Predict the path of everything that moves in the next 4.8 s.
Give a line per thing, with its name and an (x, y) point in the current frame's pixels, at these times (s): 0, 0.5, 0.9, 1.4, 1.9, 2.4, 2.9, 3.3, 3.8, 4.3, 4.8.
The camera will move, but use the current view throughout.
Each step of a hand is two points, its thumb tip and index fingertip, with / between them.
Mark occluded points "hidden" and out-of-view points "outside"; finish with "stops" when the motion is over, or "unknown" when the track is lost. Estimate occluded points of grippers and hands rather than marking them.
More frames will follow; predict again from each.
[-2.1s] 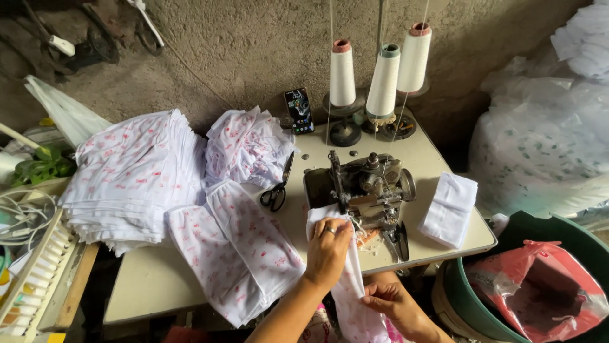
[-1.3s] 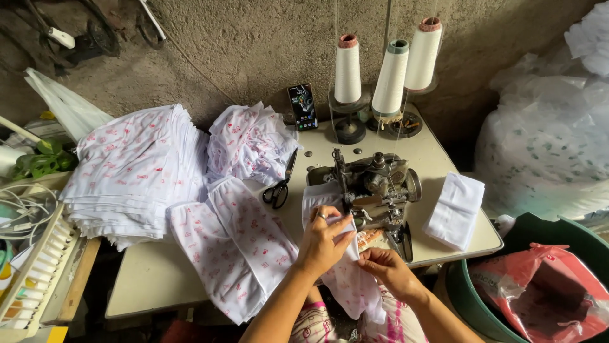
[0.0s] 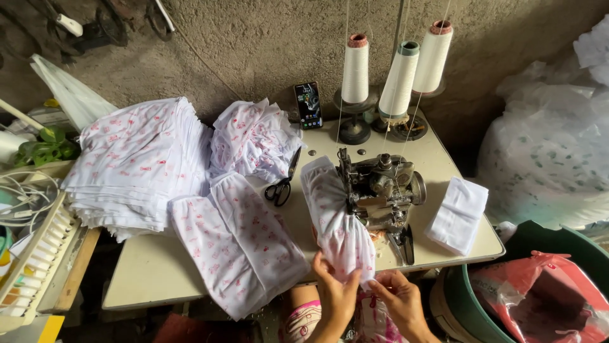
white baby pants with pink print: (338, 229) (340, 233) (328, 227) (342, 246) (341, 244) (341, 245) (343, 248) (334, 246) (337, 235) (329, 219) (325, 211)
left hand: (357, 270)/(322, 253) (367, 299)/(346, 254) (334, 283)/(333, 270) (362, 313)/(358, 315) (387, 321)/(389, 313) (352, 320)/(354, 322) (312, 240)/(310, 244) (298, 215)/(287, 210) (356, 242)/(354, 224) (354, 240)/(351, 229) (355, 240)/(352, 229)
right hand: (370, 284)/(374, 284) (385, 295)/(395, 301) (359, 255)/(349, 250) (391, 309)/(390, 301) (389, 320)/(386, 307) (389, 311)/(391, 309) (400, 308)/(403, 306) (378, 312)/(382, 313) (400, 320)/(399, 326) (356, 301)/(356, 299) (354, 278)/(353, 275)

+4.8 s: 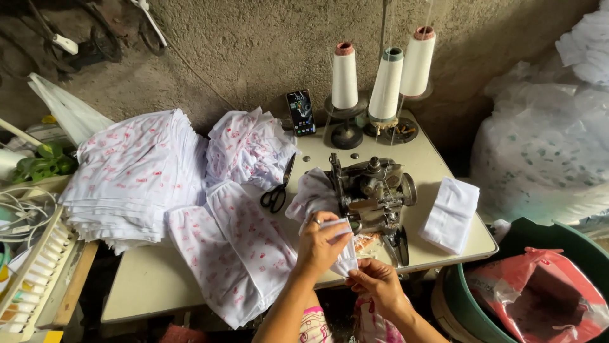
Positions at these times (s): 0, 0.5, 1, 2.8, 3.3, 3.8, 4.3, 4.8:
white baby pants with pink print: (321, 208) (319, 216) (313, 202) (335, 304) outside outside (165, 254) (215, 258)
left hand: (351, 234)/(347, 224) (314, 199)/(321, 175) (313, 168)/(314, 173) (265, 339)/(263, 331) unknown
right hand: (352, 272)/(350, 269) (348, 251)/(347, 242) (344, 235)/(341, 223) (410, 254)/(408, 258) (375, 297)/(339, 298) (332, 292)/(336, 293) (247, 212)/(251, 211) (290, 260)/(292, 243)

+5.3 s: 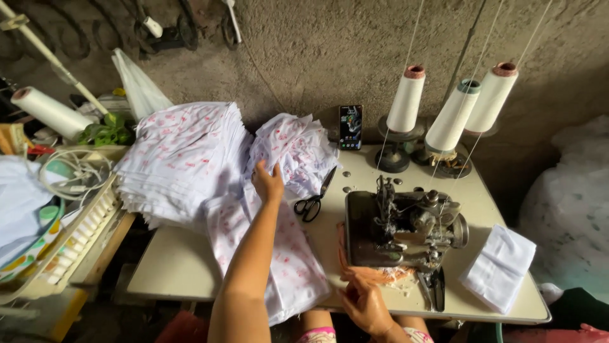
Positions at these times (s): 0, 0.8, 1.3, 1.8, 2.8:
white fabric piece with pink print: (288, 148) (300, 164) (347, 338) (361, 327) (377, 330)
left hand: (277, 165)/(264, 161) (275, 169)/(274, 155) (331, 328)/(333, 305) outside/(328, 303) (312, 303)/(314, 300)
right hand: (338, 291)/(338, 275) (359, 308)/(349, 284) (362, 326)/(362, 305) (391, 307)/(386, 311) (435, 326)/(427, 327)

